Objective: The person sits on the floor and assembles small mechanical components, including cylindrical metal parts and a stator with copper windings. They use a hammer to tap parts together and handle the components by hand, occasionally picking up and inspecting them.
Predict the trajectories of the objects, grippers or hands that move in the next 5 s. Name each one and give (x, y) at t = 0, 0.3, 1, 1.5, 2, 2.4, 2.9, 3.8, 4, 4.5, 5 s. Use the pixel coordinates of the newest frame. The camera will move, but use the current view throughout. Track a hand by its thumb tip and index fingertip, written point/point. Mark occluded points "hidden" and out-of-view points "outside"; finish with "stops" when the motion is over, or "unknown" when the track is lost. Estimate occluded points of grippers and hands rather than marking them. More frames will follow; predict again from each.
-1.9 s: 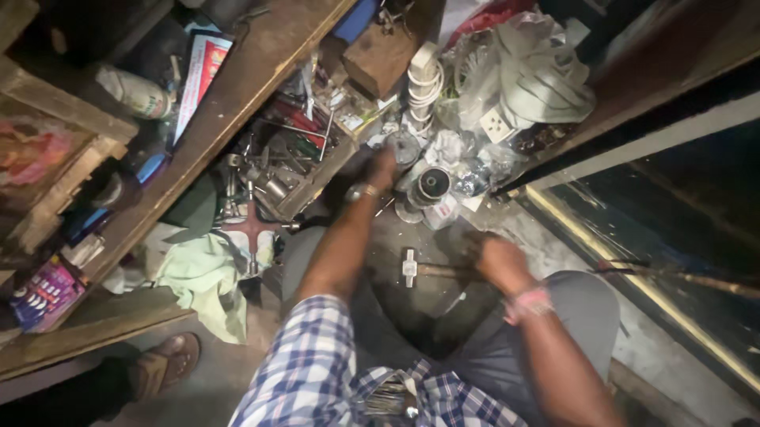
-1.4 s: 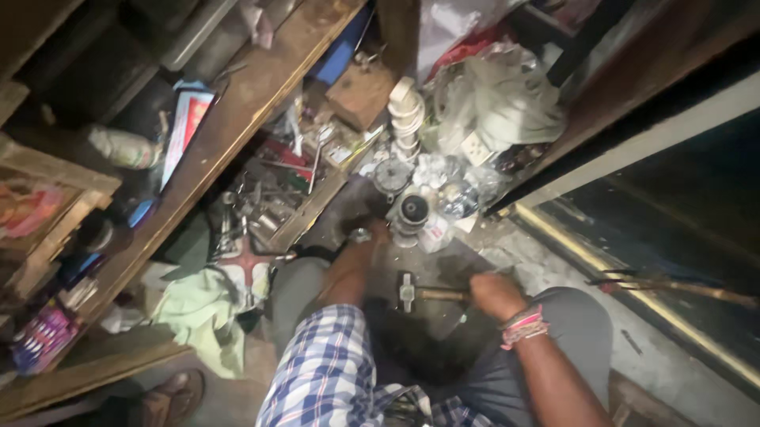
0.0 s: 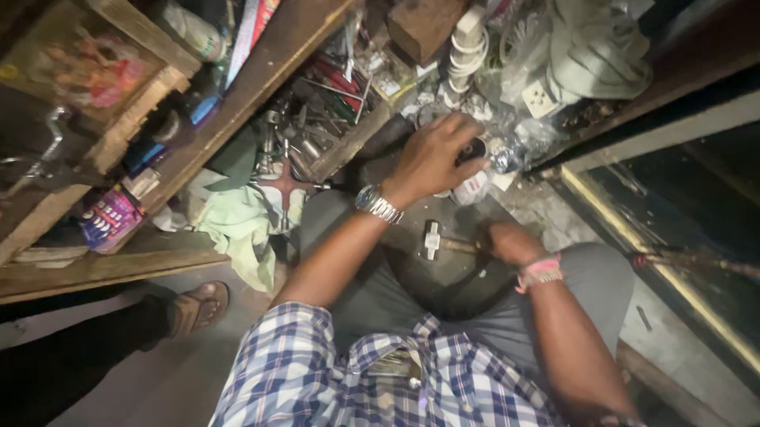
dark hollow metal sleeve: (470, 151) (468, 149) (431, 201) (411, 229) (411, 229) (411, 229) (411, 229) hidden hidden (452, 153) (453, 141)
metal shaft with round collar: hidden hidden (462, 176) (507, 217) (473, 170) (455, 158) (462, 146) (486, 189) (501, 201) (515, 191) (521, 188)
left hand: (475, 163)/(472, 129) (482, 170)/(471, 121) (431, 245)/(446, 215) (418, 199)/(420, 186) (328, 146)/(336, 118) (310, 116)/(317, 111) (393, 164)/(391, 164) (432, 222)/(433, 207) (424, 217)/(425, 196) (463, 166)/(461, 120) (462, 168)/(449, 116)
right hand: (487, 249)/(488, 241) (471, 239)/(475, 232) (445, 174)/(447, 157) (525, 182)/(514, 180) (488, 183)/(489, 173) (510, 167)/(521, 143) (463, 171)/(477, 151) (472, 197)/(482, 183) (487, 211)/(499, 198) (501, 199)/(511, 188) (502, 198)/(512, 187)

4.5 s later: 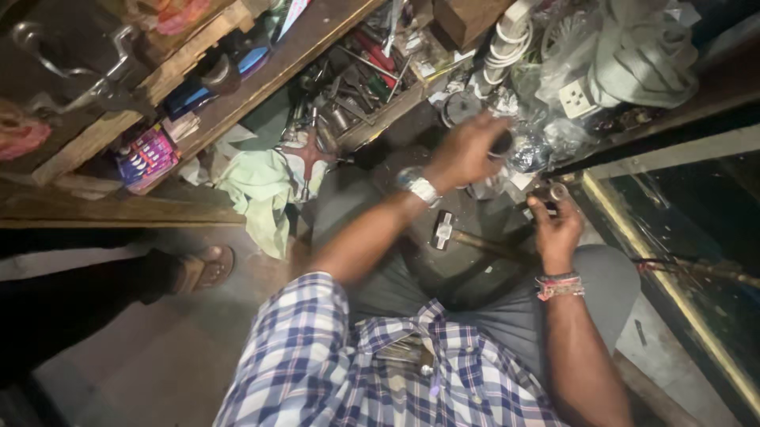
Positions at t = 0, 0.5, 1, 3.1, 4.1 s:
dark hollow metal sleeve: (500, 144) (501, 131) (461, 145) (440, 193) hidden
cylindrical metal part with white end: hidden hidden hidden outside (484, 160)
metal shaft with round collar: (555, 193) (560, 192) (563, 192) (562, 208) (501, 154)
left hand: (506, 159)/(514, 112) (502, 162)/(500, 106) (471, 168)/(461, 130) (559, 28)/outside (486, 165)/(488, 130)
right hand: (535, 200)/(547, 191) (535, 200)/(547, 190) (538, 200)/(550, 191) (537, 210)/(549, 205) (490, 159)/(505, 141)

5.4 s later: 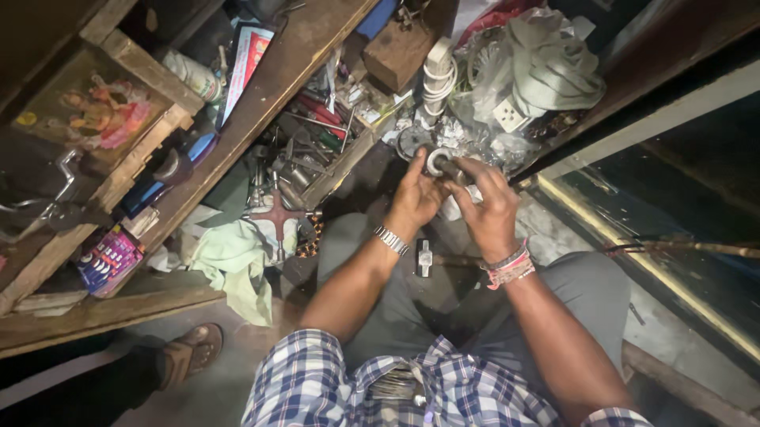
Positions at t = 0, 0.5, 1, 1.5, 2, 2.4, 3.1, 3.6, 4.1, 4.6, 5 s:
wooden-handled hammer: (446, 260) (446, 260) (446, 260) (446, 260) (446, 260) (446, 260) (446, 260) (450, 255) (446, 255) (534, 232) (595, 150)
dark hollow metal sleeve: hidden hidden hidden hidden (407, 224) (436, 222) (447, 172) stops
cylindrical metal part with white end: (437, 164) (433, 160) (456, 169) (444, 160) (390, 141) (370, 125) (376, 131) (460, 153) (455, 160) (464, 157) (458, 153)
metal shaft with round collar: (458, 174) (485, 157) (462, 164) (440, 157) (420, 151) (405, 146) (409, 152) (463, 149) (458, 155) (468, 152) (462, 148)
left hand: (419, 152)/(437, 154) (445, 173)/(434, 146) (463, 184)/(459, 150) (464, 176)/(443, 137) (411, 143)/(390, 123) (382, 123)/(363, 115) (394, 136)/(367, 117) (478, 169)/(467, 141) (474, 172)/(459, 140) (479, 169)/(465, 136) (470, 172)/(457, 138)
right hand: (451, 184)/(462, 159) (499, 168)/(522, 141) (474, 186)/(493, 135) (467, 281)/(476, 270) (412, 241)/(415, 236) (441, 240)/(448, 232) (458, 199)/(492, 148) (454, 261)/(459, 257) (455, 256)/(459, 244) (544, 260)/(554, 241) (557, 205)/(591, 142)

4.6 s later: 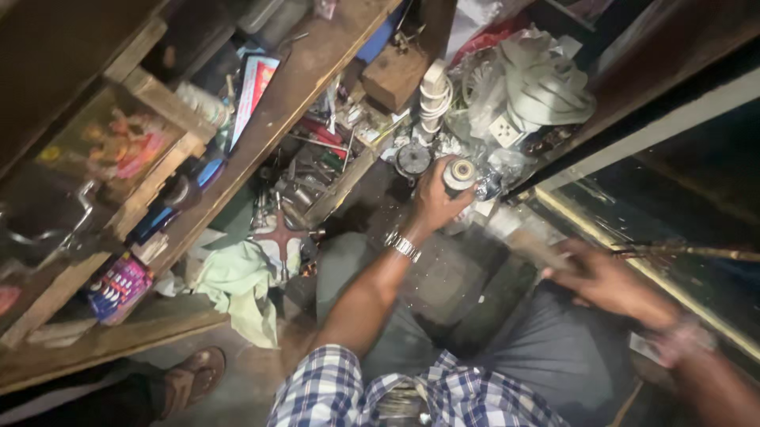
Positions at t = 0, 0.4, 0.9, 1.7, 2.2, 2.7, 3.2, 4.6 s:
wooden-handled hammer: (531, 246) (571, 164) (535, 210) (478, 277) (485, 278) (479, 275) (480, 277) (618, 156)
left hand: (474, 186)/(458, 156) (466, 190)/(451, 158) (469, 186)/(451, 154) (286, 201)/(282, 192) (356, 158)/(355, 151) (356, 165)/(353, 158) (362, 157)/(359, 154) (480, 150)/(481, 120)
right hand: (543, 273)/(552, 253) (551, 218)/(578, 157) (525, 243)/(534, 216) (476, 294)/(479, 290) (480, 289)/(476, 290) (474, 289)/(476, 290) (475, 290)/(480, 292) (611, 230)/(633, 119)

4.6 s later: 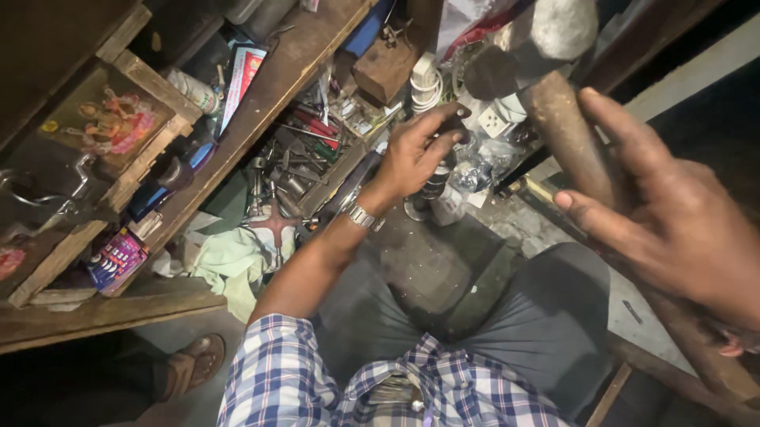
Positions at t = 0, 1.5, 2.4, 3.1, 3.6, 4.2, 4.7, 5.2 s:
wooden-handled hammer: (568, 130) (464, 280) (458, 281) (405, 261) stops
cylindrical metal part with white end: (438, 161) (438, 161) (438, 161) (438, 161) (438, 161) (438, 247) hidden hidden
short dark metal punch: (452, 122) hidden (398, 231) hidden hidden hidden hidden hidden
left hand: (457, 134)/(458, 104) (358, 161)/(375, 144) (437, 187)/(429, 127) unknown
right hand: (569, 206)/(589, 97) (460, 262)/(459, 272) (461, 283)/(454, 269) (459, 190)/(505, 132) (421, 184)/(443, 129) (470, 238)/(471, 219) (467, 237)/(468, 221) (442, 188)/(465, 149)

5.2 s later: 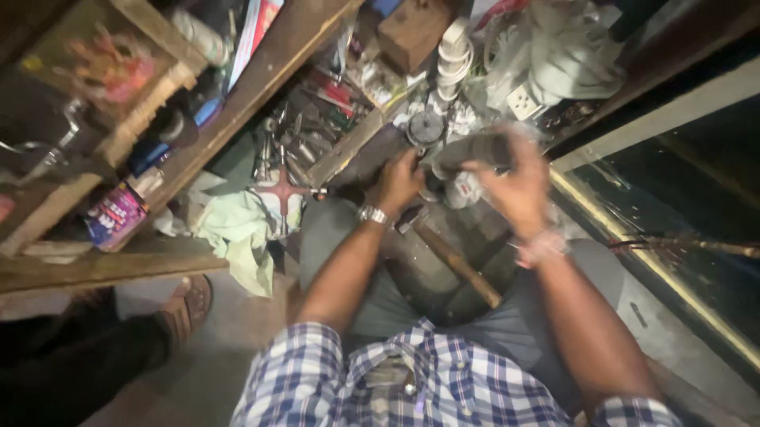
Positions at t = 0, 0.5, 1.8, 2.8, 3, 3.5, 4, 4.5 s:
dark hollow metal sleeve: (473, 152) (495, 205) hidden (460, 218) (460, 218) hidden hidden hidden
long flat metal file: hidden hidden hidden hidden hidden (434, 145) (465, 162) (470, 182)
left hand: (424, 167)/(421, 143) (458, 154)/(445, 151) (403, 151)/(405, 149) (316, 114)/(312, 117) (281, 105)/(286, 107) (450, 233)/(444, 222) (440, 189)/(434, 173) (437, 187)/(434, 180)
right hand: (470, 165)/(501, 124) (493, 228)/(484, 202) unknown

